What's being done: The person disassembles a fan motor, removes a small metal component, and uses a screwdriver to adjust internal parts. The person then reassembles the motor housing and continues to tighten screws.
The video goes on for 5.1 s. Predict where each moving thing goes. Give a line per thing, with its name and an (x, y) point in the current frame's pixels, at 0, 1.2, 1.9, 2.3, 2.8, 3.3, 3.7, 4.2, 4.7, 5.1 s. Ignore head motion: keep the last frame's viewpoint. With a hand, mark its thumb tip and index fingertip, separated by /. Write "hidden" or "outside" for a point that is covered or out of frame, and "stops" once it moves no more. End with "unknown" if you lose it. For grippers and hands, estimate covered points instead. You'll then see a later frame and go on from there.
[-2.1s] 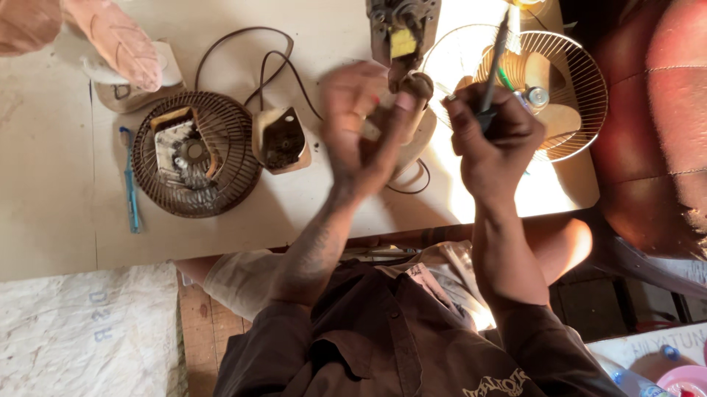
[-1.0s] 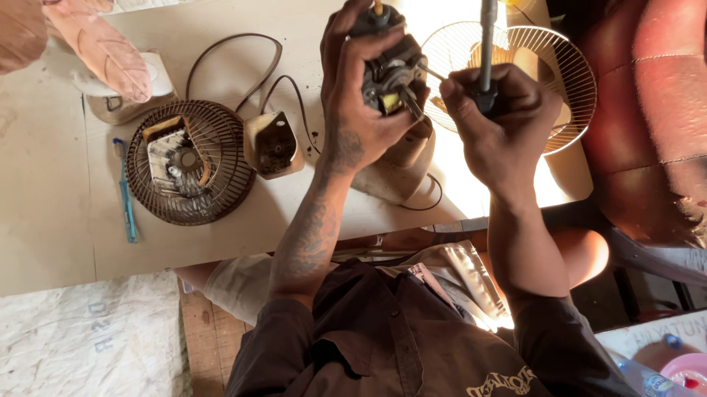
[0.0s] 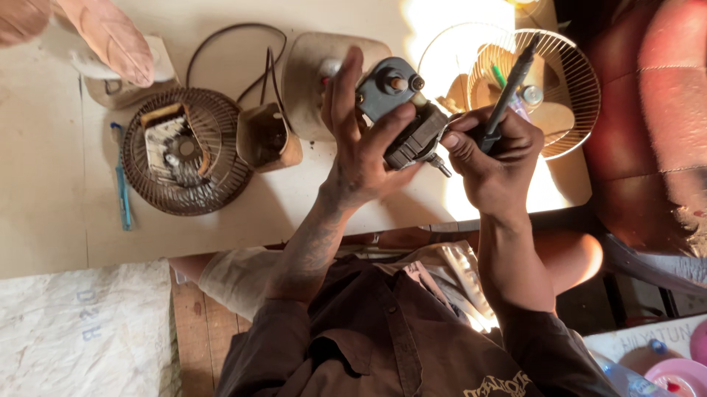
fan motor on beige stand: (404, 119) (377, 146) (382, 152) (377, 147) (347, 135) (322, 137) (308, 138) (307, 139) (310, 140) (322, 140)
black-handled screwdriver: (503, 101) (451, 121) (445, 112) (436, 102) (460, 144) (460, 147) (445, 113) (438, 109) (443, 117) (446, 113)
long metal screw: (453, 117) (414, 148) (417, 151) (411, 145) (382, 131) (355, 132) (338, 127) (340, 128) (345, 131) (355, 134)
left hand: (439, 139)/(405, 107) (408, 185)/(376, 129) (413, 196)/(375, 138) (405, 182)/(368, 138) (377, 163)/(338, 120) (354, 163)/(306, 122) (343, 161)/(292, 127) (344, 159)/(291, 126) (348, 160)/(296, 127) (358, 163)/(309, 131)
right hand: (448, 136)/(458, 128) (421, 149)/(418, 144) (422, 152)/(422, 143) (421, 142)/(416, 136) (456, 159)/(471, 138) (474, 149)/(493, 134) (466, 110)/(502, 89) (461, 100)/(499, 83) (482, 112)/(486, 93) (514, 87)/(490, 94)

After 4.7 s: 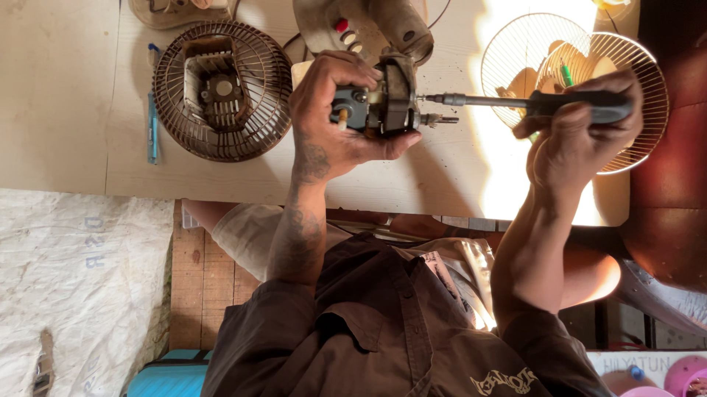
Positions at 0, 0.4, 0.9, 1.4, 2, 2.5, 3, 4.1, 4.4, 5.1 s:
fan motor on beige stand: (383, 100) (396, 102) (404, 102) (405, 106) (403, 107) (406, 112) (398, 112) (405, 111) (406, 113) (387, 112)
black-handled screwdriver: (528, 104) (531, 100) (510, 113) (509, 125) (493, 125) (481, 134) (486, 135) (418, 154) (418, 165) (420, 175)
long metal screw: (421, 98) (431, 103) (436, 102) hidden hidden hidden hidden hidden hidden hidden
left hand: (415, 130)/(369, 82) (424, 136)/(381, 89) (433, 139)/(395, 91) (428, 143)/(394, 98) (426, 149)/(394, 99) (412, 148)/(399, 111) (401, 138)/(384, 107) (404, 126)/(387, 104) (407, 127)/(387, 110) (405, 155)/(375, 100)
right hand: (580, 107)/(585, 87) (627, 87)/(588, 88) (545, 123)/(541, 114) (534, 135)/(539, 122) (486, 136)/(495, 117) (469, 140)/(475, 135) (474, 140)/(481, 146) (402, 148)/(438, 108) (399, 151)/(436, 112) (408, 163)/(419, 147)

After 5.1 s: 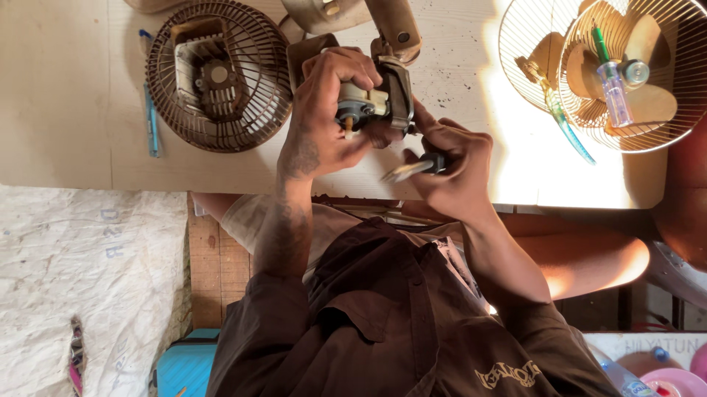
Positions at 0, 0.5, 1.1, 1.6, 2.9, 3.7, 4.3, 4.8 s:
fan motor on beige stand: (383, 99) (369, 100) (347, 97) stops
black-handled screwdriver: (422, 167) (422, 162) (457, 131) (444, 140) (442, 139) (447, 141) stops
left hand: (405, 146)/(370, 87) (393, 126)/(365, 89) (373, 128)/(341, 89) stops
right hand: (409, 153)/(421, 136) (418, 162)/(403, 147) (448, 140)/(455, 123) (439, 150)/(443, 131) (437, 148)/(441, 127) (457, 156)/(476, 138) (462, 144)/(469, 134) (470, 135)/(470, 139)

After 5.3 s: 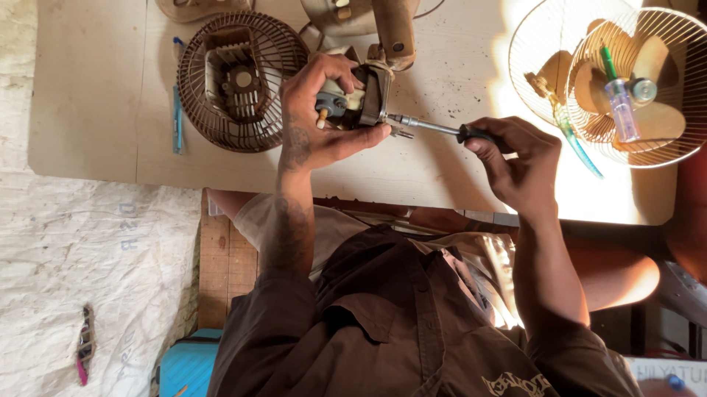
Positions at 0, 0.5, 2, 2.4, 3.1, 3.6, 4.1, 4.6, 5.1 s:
fan motor on beige stand: (361, 96) (364, 88) (359, 78) (358, 80) (356, 82) (363, 87) stops
left hand: (386, 129)/(354, 89) (389, 116)/(351, 78) (382, 110)/(345, 73) (381, 109)/(344, 73) (380, 115)/(346, 74) (386, 121)/(355, 81) (393, 129)/(355, 84) (392, 120)/(356, 85) (393, 120)/(358, 82)
right hand: (469, 136)/(474, 128) (478, 129)/(487, 123) (463, 135)/(467, 128) (450, 132)/(460, 118) (448, 139)/(461, 119) (462, 140)/(467, 125) (466, 143)/(467, 131) (458, 136)/(462, 129) (468, 131)/(466, 134)

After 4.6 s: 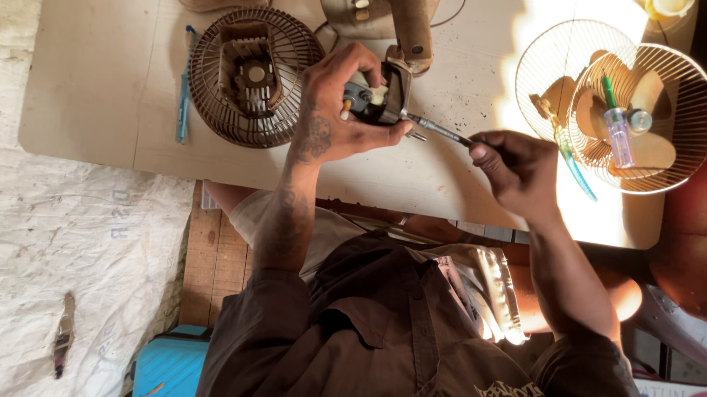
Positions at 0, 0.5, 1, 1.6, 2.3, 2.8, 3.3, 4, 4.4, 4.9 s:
left hand: (408, 123)/(377, 85) (409, 124)/(379, 83) (411, 138)/(378, 89) (411, 136)/(377, 86) (412, 139)/(378, 87) (410, 139)/(377, 86) (410, 136)/(378, 87) stops
right hand: (469, 145)/(474, 139) (480, 141)/(477, 144) (479, 138)/(478, 137) (475, 151)/(482, 139) (473, 153)/(489, 138) (472, 155)/(480, 138) (474, 150)/(486, 128) (469, 155)/(478, 140) (461, 157)/(475, 138) (457, 151)/(473, 131)

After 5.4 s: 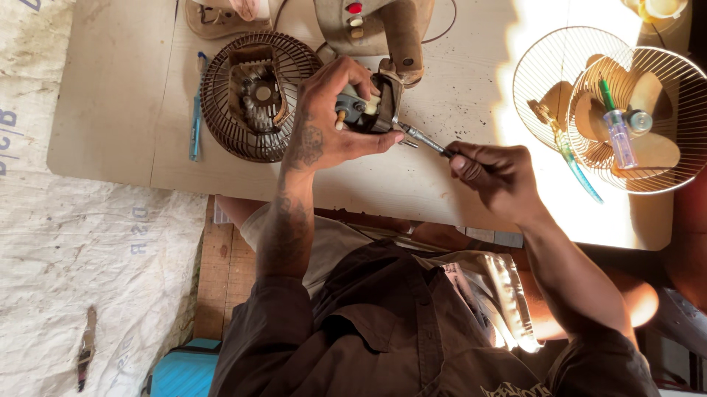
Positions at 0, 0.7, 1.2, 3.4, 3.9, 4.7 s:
fan motor on beige stand: (374, 105) (371, 99) (377, 94) outside outside (474, 28)
black-handled screwdriver: (445, 152) (448, 146) (458, 146) (521, 7) outside (575, 34)
left hand: (400, 138)/(371, 97) (398, 135)/(365, 92) (404, 128)/(369, 85) outside (482, 35)/outside (474, 83)/outside
right hand: (452, 165)/(450, 150) (457, 159)/(455, 148) (456, 161)/(463, 141) (470, 17)/(496, 2) (473, 32)/(493, 15) (487, 97)/(528, 53)

